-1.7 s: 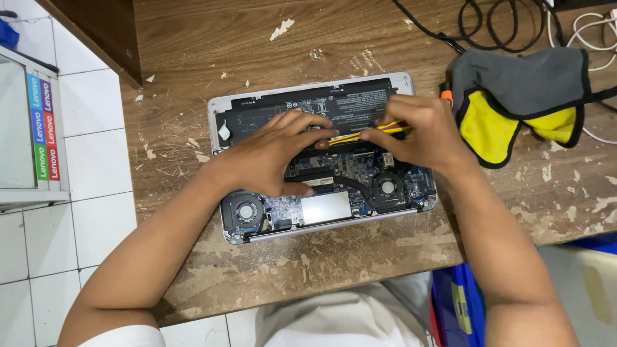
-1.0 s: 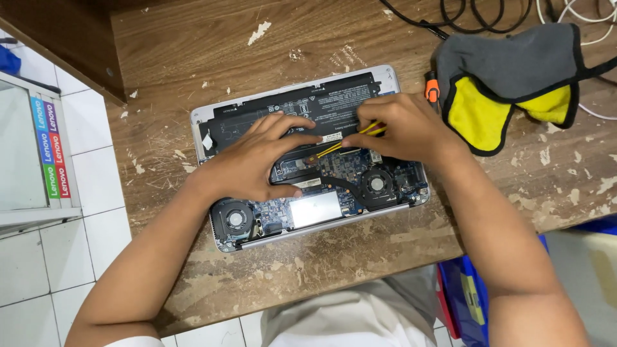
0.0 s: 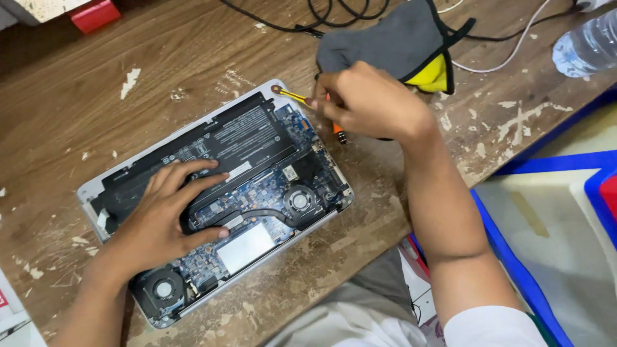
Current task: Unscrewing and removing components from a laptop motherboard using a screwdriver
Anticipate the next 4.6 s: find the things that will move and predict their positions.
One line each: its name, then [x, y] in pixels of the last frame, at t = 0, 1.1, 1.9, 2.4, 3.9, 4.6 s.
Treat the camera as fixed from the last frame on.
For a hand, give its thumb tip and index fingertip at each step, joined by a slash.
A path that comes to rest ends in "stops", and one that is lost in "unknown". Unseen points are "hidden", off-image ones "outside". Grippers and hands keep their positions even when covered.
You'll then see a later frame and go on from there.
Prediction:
small yellow brush: [310, 102] [318, 140] stops
orange and black screwdriver: [334, 118] [320, 97] [259, 130] [262, 136] [269, 131] [272, 104]
left hand: [225, 236]/[228, 178] [228, 233]/[229, 178] [224, 228]/[220, 205] [224, 225]/[219, 204] [224, 226]/[220, 204] [223, 222]/[223, 191]
right hand: [317, 105]/[324, 110] [326, 115]/[337, 106] [279, 149]/[246, 90] [275, 150]/[243, 112] [276, 142]/[252, 113] [278, 120]/[268, 72]

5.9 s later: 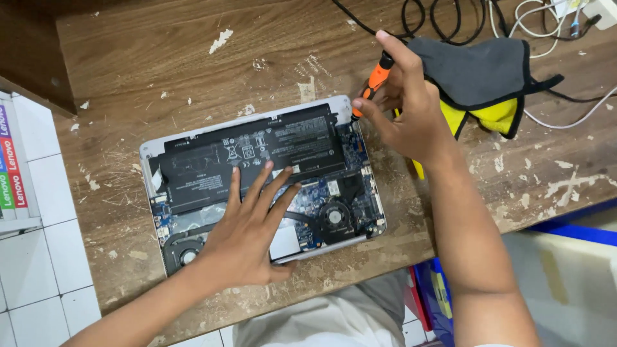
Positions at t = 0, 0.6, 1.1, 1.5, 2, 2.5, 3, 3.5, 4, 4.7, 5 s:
orange and black screwdriver: [374, 83] [344, 112] [332, 129] [332, 130] [334, 121] [346, 116] [342, 122] [337, 124] [349, 125] [346, 115] [356, 101]
opened silver laptop with exposed motherboard: [263, 193] [253, 218] stops
left hand: [300, 273]/[298, 186] [306, 221]/[302, 167] [321, 188]/[322, 122] [320, 136]/[327, 80] [373, 128]/[356, 93] [364, 118]/[350, 113] [375, 129]/[350, 115] [357, 129]/[352, 108] [355, 130]/[357, 120] [343, 124]/[339, 82] [315, 136]/[312, 129]
right hand: [354, 101]/[383, 38] [332, 136]/[347, 87] [320, 141]/[321, 106] [333, 142]/[326, 111] [329, 149]/[328, 103] [331, 147]/[345, 99] [337, 145]/[337, 127] [337, 144]/[331, 135] [342, 149]/[328, 134] [342, 131]/[339, 107] [343, 113]/[358, 87]

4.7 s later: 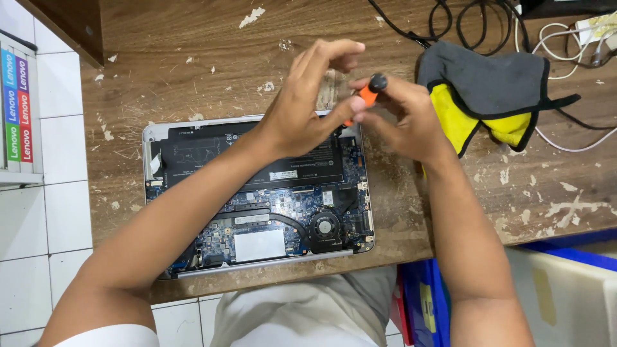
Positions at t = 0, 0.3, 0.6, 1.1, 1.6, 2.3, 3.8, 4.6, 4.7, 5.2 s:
orange and black screwdriver: [363, 99] [376, 85] [348, 94] [345, 90] [302, 95] [285, 94] [279, 90] [280, 95] [283, 91] [283, 87]
left hand: [362, 99]/[363, 60] [331, 113]/[328, 108] [289, 119]/[294, 112] [237, 107]/[239, 92] [268, 141]/[271, 120] [271, 139]/[275, 122] [291, 89]/[283, 78] [296, 106]/[287, 78] [282, 95]/[284, 79] [289, 91]/[282, 76]
right hand: [357, 114]/[358, 90] [361, 95]/[379, 71] [339, 99]/[355, 80] [338, 96]/[371, 52] [303, 105]/[317, 57] [277, 109]/[281, 66] [285, 106]/[292, 103] [289, 107]/[289, 104] [296, 108]/[289, 109] [281, 113]/[276, 101]

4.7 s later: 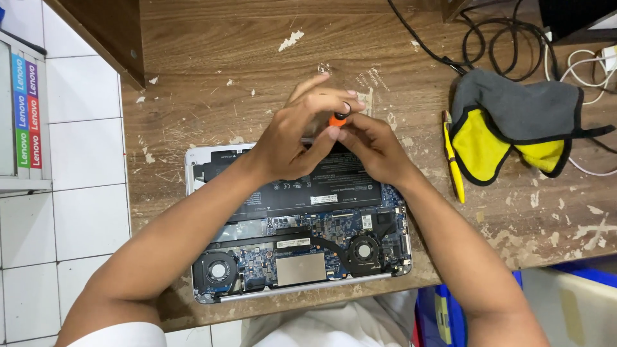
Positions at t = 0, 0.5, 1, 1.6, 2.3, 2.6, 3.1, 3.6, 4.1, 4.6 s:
orange and black screwdriver: [336, 122] [337, 119] [336, 124] [366, 110] [373, 110] [370, 110] [383, 113] [408, 107] [406, 108] [331, 117]
opened silver laptop with exposed motherboard: [298, 220] [298, 220] [298, 220] [298, 220] [298, 220] [297, 217] [311, 223] [326, 218] [326, 217] [321, 216]
left hand: [347, 132]/[347, 116] [350, 127]/[344, 112] [355, 140]/[344, 111] [310, 110]/[321, 103] [294, 133]/[298, 108] [264, 183]/[253, 147] [294, 178]/[290, 144] [306, 173]/[303, 118] [306, 167]/[300, 115] [259, 173]/[265, 147]
right hand: [341, 134]/[335, 135] [329, 141]/[324, 129] [332, 139]/[326, 128] [343, 124]/[347, 109] [351, 117]/[360, 105] [347, 120]/[356, 106] [359, 124]/[367, 108] [385, 115]/[396, 101] [383, 116]/[395, 103] [314, 134]/[356, 74]

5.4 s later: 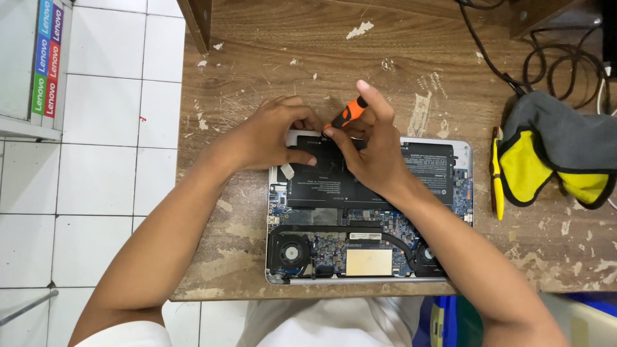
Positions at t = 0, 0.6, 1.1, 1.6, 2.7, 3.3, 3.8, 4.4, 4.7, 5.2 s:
orange and black screwdriver: [347, 115] [339, 117] [334, 121] [335, 113] [335, 117] [331, 116] [328, 125] [329, 120] [330, 124] [331, 118]
left hand: [315, 167]/[316, 133] [317, 129]/[336, 112] [314, 129]/[337, 118] [325, 129]/[348, 118] [342, 138]/[319, 105] [349, 121]/[338, 108] [352, 132]/[336, 114] [343, 135]/[340, 113] [352, 133]/[338, 115] [342, 131]/[340, 112]
right hand: [332, 130]/[365, 82] [328, 130]/[344, 88] [329, 134]/[334, 95] [321, 115]/[331, 95] [326, 132]/[325, 95] [319, 135]/[327, 123] [321, 141]/[325, 129] [326, 137]/[316, 129] [325, 138]/[328, 128] [326, 135]/[322, 122]

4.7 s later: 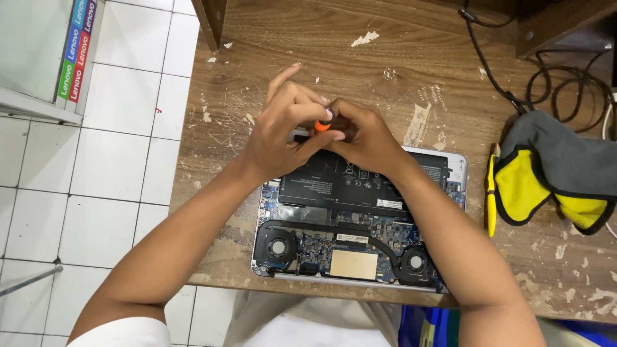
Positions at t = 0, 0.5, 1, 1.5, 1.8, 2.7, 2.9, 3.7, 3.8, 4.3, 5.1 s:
orange and black screwdriver: [322, 124] [323, 119] [326, 118] [326, 118] [321, 117] [321, 116] [322, 119] [322, 125] [322, 126] [324, 120] [305, 114]
left hand: [341, 134]/[328, 116] [330, 130]/[328, 112] [328, 123]/[333, 109] [333, 129]/[327, 113] [323, 121]/[326, 107] [324, 120]/[328, 104] [337, 129]/[327, 107] [343, 136]/[330, 117] [339, 141]/[331, 116] [333, 129]/[328, 113] [315, 120]/[298, 109]
right hand: [318, 138]/[321, 129] [319, 135]/[317, 123] [321, 137]/[309, 127] [316, 139]/[312, 123] [319, 139]/[308, 126] [320, 136]/[306, 124] [320, 143]/[311, 127] [320, 141]/[317, 132] [319, 142]/[316, 133] [319, 142]/[313, 131] [344, 117]/[337, 104]

